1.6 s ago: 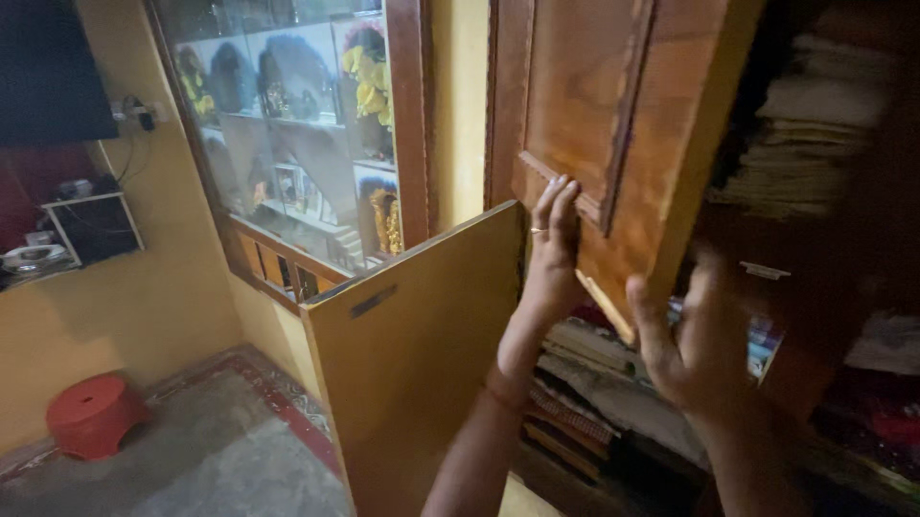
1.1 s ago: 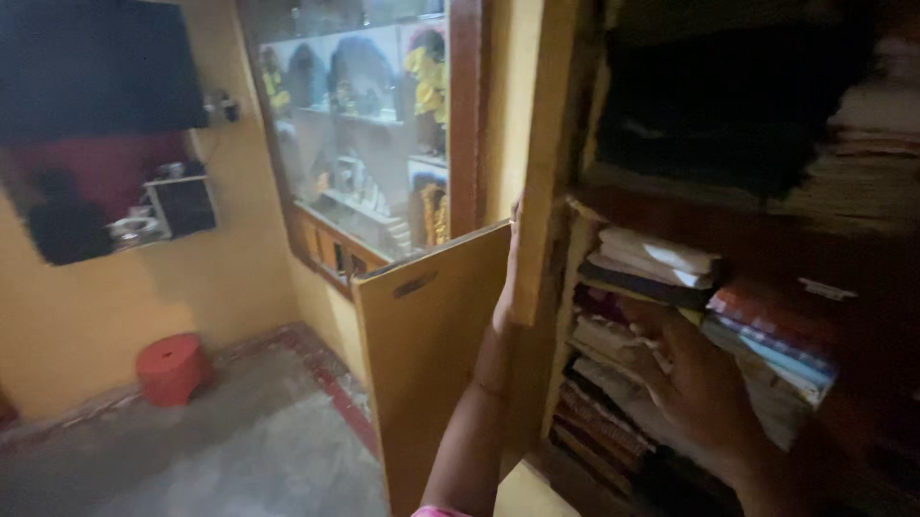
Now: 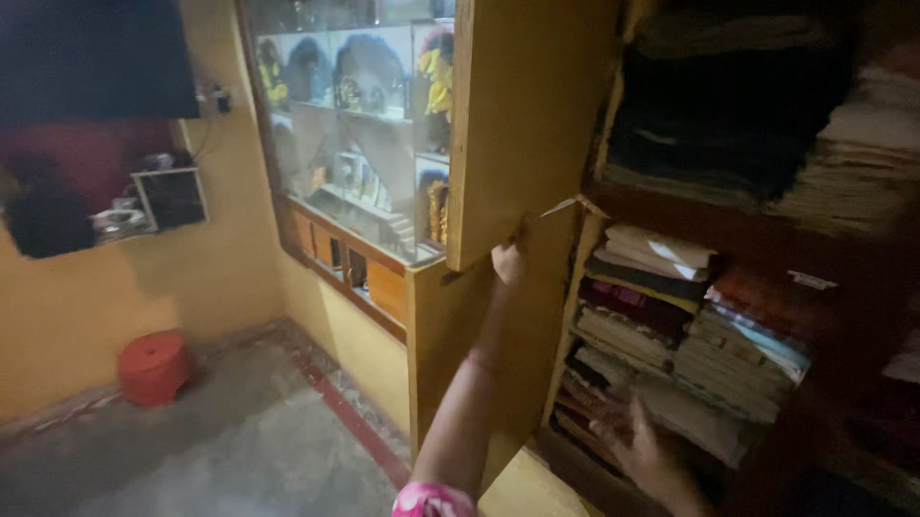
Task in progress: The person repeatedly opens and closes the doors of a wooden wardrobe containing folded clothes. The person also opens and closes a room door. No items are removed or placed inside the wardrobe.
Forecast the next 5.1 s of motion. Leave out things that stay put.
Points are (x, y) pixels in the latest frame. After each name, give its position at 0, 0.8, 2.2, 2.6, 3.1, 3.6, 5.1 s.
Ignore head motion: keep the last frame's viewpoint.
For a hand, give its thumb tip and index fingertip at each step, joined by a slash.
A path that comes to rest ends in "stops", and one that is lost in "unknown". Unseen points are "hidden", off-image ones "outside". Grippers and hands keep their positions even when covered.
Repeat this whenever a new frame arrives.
upper wooden wardrobe door with rectangular panel: (529, 103) (563, 126) hidden hidden hidden hidden hidden
left hand: (519, 254)/(508, 249) (507, 422)/(525, 432) outside outside outside outside outside
right hand: (597, 425)/(607, 395) (540, 467)/(574, 457) outside (259, 516)/(265, 507) (124, 507)/(132, 501) (77, 428)/(88, 425) outside

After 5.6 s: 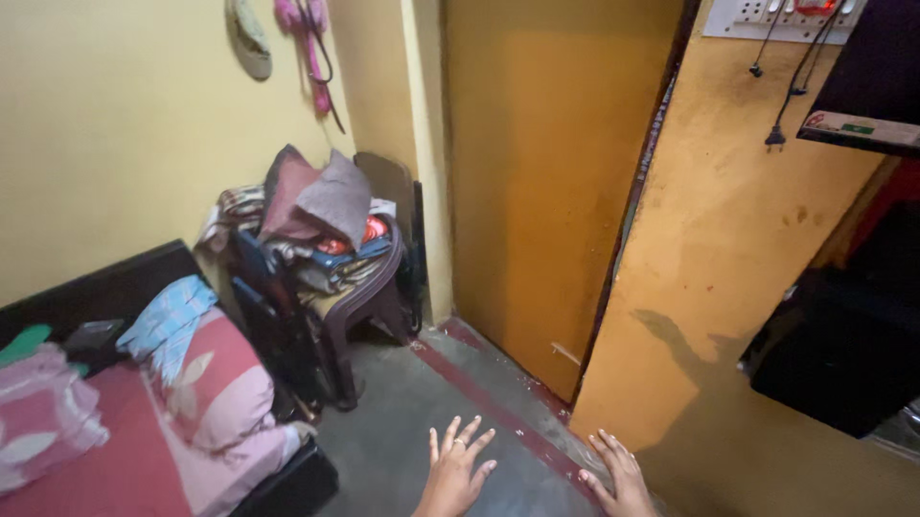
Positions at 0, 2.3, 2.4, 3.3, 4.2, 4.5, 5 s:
carved wooden room door: (543, 194) hidden hidden (493, 159) (398, 152) (367, 152) (335, 182)
left hand: (493, 467)/(492, 434) (499, 263)/(488, 248) (498, 264)/(487, 249) (458, 282)/(446, 265) (384, 252)/(356, 240) (356, 218)/(324, 206) (316, 213)/(289, 207)

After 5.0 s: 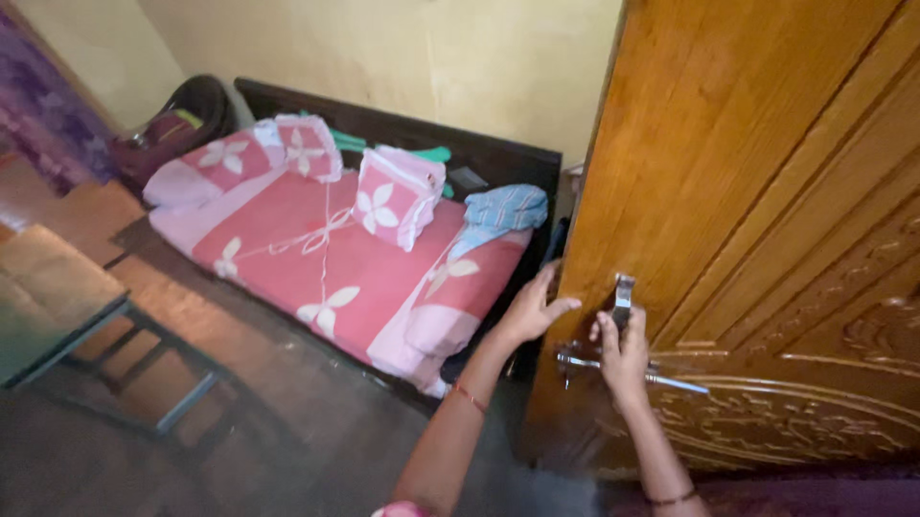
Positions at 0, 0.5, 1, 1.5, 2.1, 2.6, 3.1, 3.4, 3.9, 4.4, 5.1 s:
carved wooden room door: (755, 244) (727, 259) (693, 279) (702, 261) (695, 239) (616, 303) hidden hidden hidden hidden hidden
left hand: (578, 302)/(565, 260) (578, 266)/(564, 228) (578, 247)/(563, 215) (585, 237)/(571, 208) (549, 299)/(536, 264) (397, 413)/(373, 381) (264, 469)/(230, 439) outside/(120, 495) outside outside outside
right hand: (603, 314)/(611, 317) (604, 279)/(612, 274) (604, 256)/(613, 251) (607, 250)/(616, 245) (608, 245)/(615, 240) (611, 242)/(618, 231) (398, 369)/(398, 342) (254, 423)/(256, 388) (143, 449)/(135, 425) (104, 387)/(90, 375) outside

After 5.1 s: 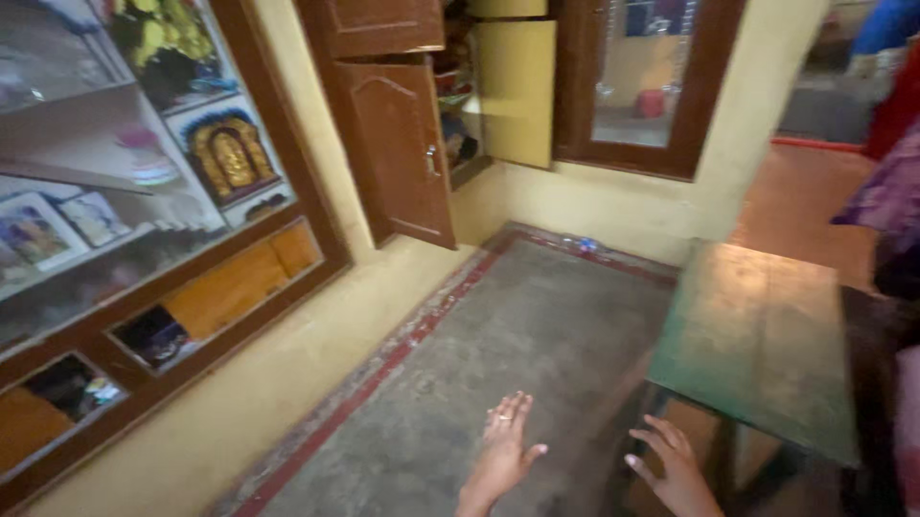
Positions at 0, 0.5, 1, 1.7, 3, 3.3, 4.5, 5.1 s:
lower wooden wardrobe door with arched panel: (401, 152) (401, 152) (401, 152) (401, 152) (421, 138) (414, 139) (387, 144) (385, 153)
left hand: (542, 451)/(524, 397) (498, 351)/(481, 318) (499, 268)/(476, 248) (449, 129)/(432, 107) (462, 60)/(453, 42) (456, 56)/(446, 42) (438, 62)/(430, 36) (408, 71)/(392, 71)
right hand: (628, 455)/(632, 431) (561, 341)/(563, 322) (542, 251)/(540, 235) (476, 170)/(475, 147) (456, 116)/(458, 110) (450, 111)/(450, 102) (429, 105)/(427, 99) (427, 95)/(424, 94)

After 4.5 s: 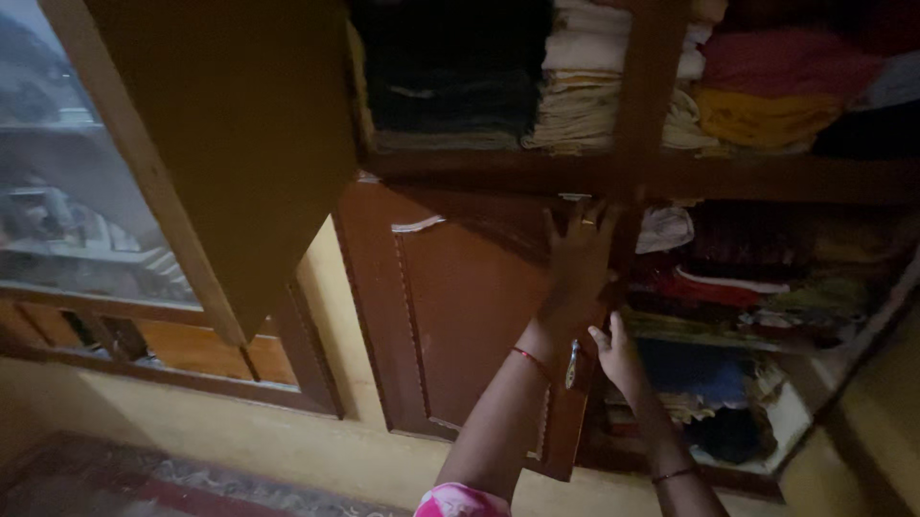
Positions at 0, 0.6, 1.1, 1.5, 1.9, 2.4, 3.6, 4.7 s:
upper wooden wardrobe door with rectangular panel: (230, 115) (230, 115) (246, 126) (249, 134) (235, 148) stops
lower wooden wardrobe door with arched panel: (482, 327) (493, 334) (501, 331) (497, 336) (493, 333) (491, 324) stops
left hand: (611, 276)/(616, 204) (377, 280)/(311, 267) (329, 302)/(237, 281) (334, 312)/(243, 295) (433, 330)/(363, 291) (491, 364)/(443, 313) (495, 385)/(450, 337) (503, 393)/(460, 344)
right hand: (591, 328)/(613, 309) (589, 311)/(603, 298) (591, 317)/(616, 299) (564, 320)/(588, 283) (570, 319)/(607, 300) (575, 299)/(607, 278) (578, 303)/(604, 281) (582, 315)/(619, 293)

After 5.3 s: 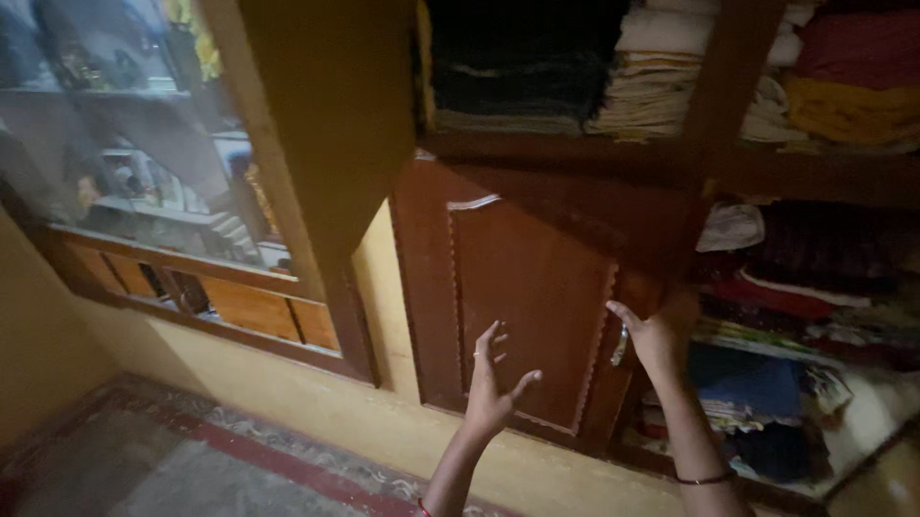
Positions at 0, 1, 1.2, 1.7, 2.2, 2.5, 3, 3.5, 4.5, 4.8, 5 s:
upper wooden wardrobe door with rectangular panel: (325, 106) (323, 86) (352, 76) (551, 63) (578, 45) (575, 42) (574, 30) (567, 20) (556, 21) stops
left hand: (538, 373)/(497, 321) (438, 363)/(395, 323) (454, 359)/(417, 316) (525, 326)/(477, 265) (579, 194)/(589, 123) (596, 158)/(609, 101) (606, 147)/(616, 97) (606, 141)/(617, 97) (573, 234)/(594, 174) (652, 322)/(658, 259) (723, 365)/(743, 297)
right hand: (610, 307)/(649, 285) (277, 282)/(268, 209) (332, 258)/(325, 203) (646, 191)/(675, 150) (701, 157)/(727, 119) (705, 151)/(738, 116) (709, 137)/(734, 119) (707, 136)/(732, 118) (735, 173)/(762, 153) (848, 285)/(902, 267) outside

